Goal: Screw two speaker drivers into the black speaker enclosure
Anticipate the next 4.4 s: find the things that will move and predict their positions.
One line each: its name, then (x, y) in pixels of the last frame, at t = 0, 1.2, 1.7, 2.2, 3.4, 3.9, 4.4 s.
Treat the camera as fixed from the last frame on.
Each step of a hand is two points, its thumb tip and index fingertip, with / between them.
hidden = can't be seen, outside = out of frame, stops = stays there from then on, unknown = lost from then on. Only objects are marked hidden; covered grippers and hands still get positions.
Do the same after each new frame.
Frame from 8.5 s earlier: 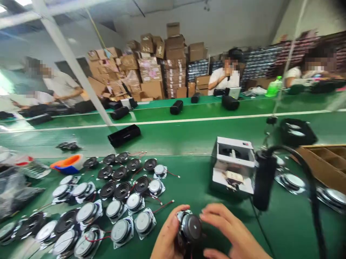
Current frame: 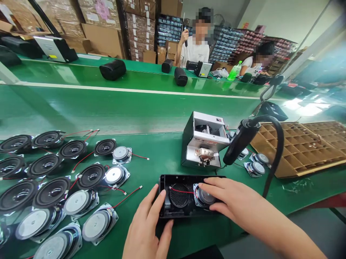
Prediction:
black speaker enclosure: (189, 196) hidden hidden (198, 192) stops
speaker driver with red wire: hidden outside (14, 94) (138, 242) (185, 205) (185, 193) (185, 191)
left hand: (163, 216)/(165, 192) outside (40, 97)/(32, 95) (144, 230)/(152, 196) (174, 210)/(179, 192) (174, 199)/(182, 186) (174, 199)/(181, 186)

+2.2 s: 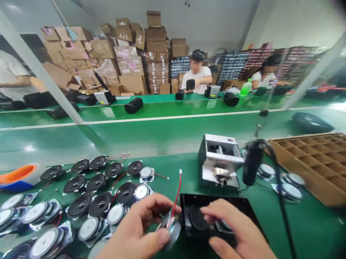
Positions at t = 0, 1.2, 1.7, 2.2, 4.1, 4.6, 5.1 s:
speaker driver with red wire: (170, 230) (204, 219) (206, 212) (206, 211) hidden hidden hidden
black electric screwdriver: (252, 163) (252, 163) (252, 163) (252, 163) hidden (282, 173) (276, 172)
left hand: (172, 229)/(175, 207) (195, 228)/(198, 209) (196, 219)/(203, 205) (195, 219)/(202, 206) (219, 224)/(223, 212) (217, 221)/(223, 213) (217, 222)/(223, 213)
right hand: (214, 249)/(203, 219) (238, 248)/(233, 248) (243, 225)/(238, 228) (241, 238)/(234, 225) unknown

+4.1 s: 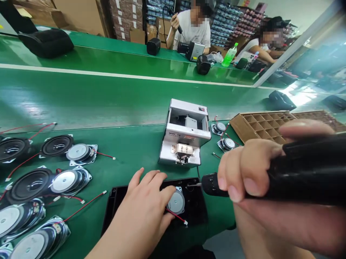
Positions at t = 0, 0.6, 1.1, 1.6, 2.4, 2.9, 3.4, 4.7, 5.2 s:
black electric screwdriver: hidden (258, 163) (249, 160) (250, 173) (291, 153) (257, 96) (262, 89) (289, 230) (251, 226)
left hand: (169, 207)/(175, 194) (167, 205)/(175, 196) (167, 206)/(175, 195) (168, 206)/(175, 197) (174, 213)/(175, 194) (175, 212)/(175, 194) (174, 210)/(175, 194) (173, 206)/(175, 195) (176, 207)/(175, 193)

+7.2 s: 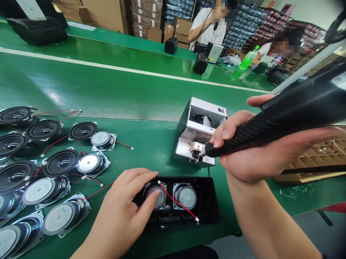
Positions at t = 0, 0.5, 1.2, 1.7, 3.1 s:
black electric screwdriver: (281, 115) (281, 105) (229, 153) (223, 152) hidden
left hand: (155, 189)/(158, 175) (154, 186)/(158, 176) (144, 189)/(159, 177) (144, 190)/(160, 176) (145, 184)/(157, 176)
right hand: (334, 104)/(246, 105) (340, 114)/(230, 98) (266, 182)/(193, 145) (259, 179)/(190, 145) unknown

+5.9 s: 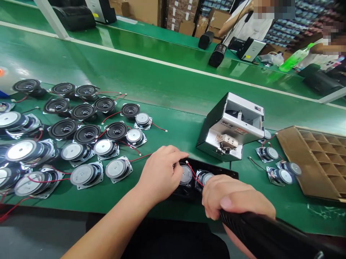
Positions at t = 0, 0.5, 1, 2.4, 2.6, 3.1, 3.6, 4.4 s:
black electric screwdriver: (268, 236) (308, 234) outside (284, 125) (281, 125) (271, 130) (247, 140) outside
left hand: (175, 162)/(188, 156) (174, 162)/(187, 155) (170, 179)/(178, 163) (176, 180)/(182, 167) (176, 179)/(182, 167) (176, 179)/(183, 167) (177, 179)/(182, 167) (176, 176)/(180, 165)
right hand: (245, 226)/(227, 213) outside/(229, 187) outside/(304, 90) (318, 140)/(241, 120) (310, 143)/(236, 121) (296, 151)/(230, 127) (267, 165)/(211, 139) unknown

